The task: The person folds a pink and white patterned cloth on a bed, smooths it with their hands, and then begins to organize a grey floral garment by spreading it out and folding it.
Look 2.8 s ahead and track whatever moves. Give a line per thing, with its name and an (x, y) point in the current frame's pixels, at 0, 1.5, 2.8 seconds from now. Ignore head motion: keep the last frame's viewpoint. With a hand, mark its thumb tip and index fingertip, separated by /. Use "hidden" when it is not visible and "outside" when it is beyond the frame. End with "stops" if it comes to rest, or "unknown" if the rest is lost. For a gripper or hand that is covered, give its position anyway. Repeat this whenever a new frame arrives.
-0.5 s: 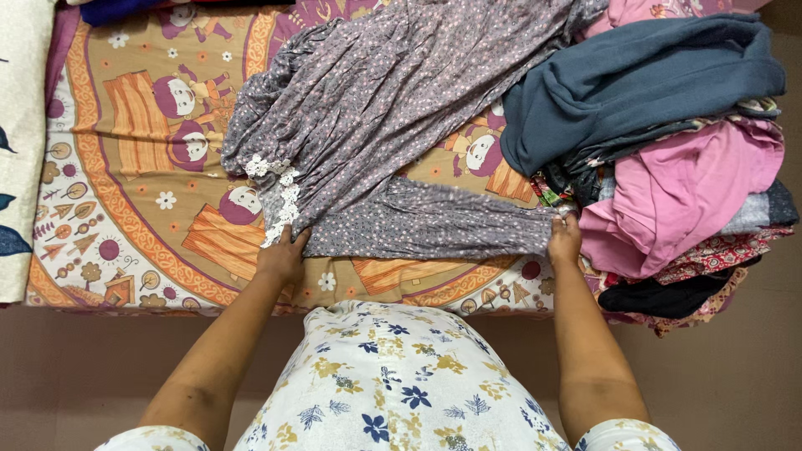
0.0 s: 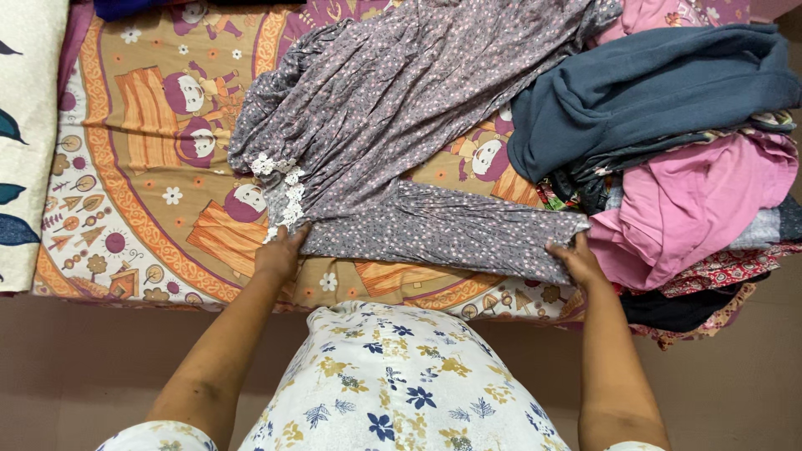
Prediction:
grey floral garment: (382, 140) (400, 122) (380, 134)
left hand: (291, 258)/(306, 223) (371, 173)/(372, 166) (326, 255)/(350, 237)
right hand: (547, 247)/(572, 231) (569, 249)/(563, 253) (541, 264)/(571, 248)

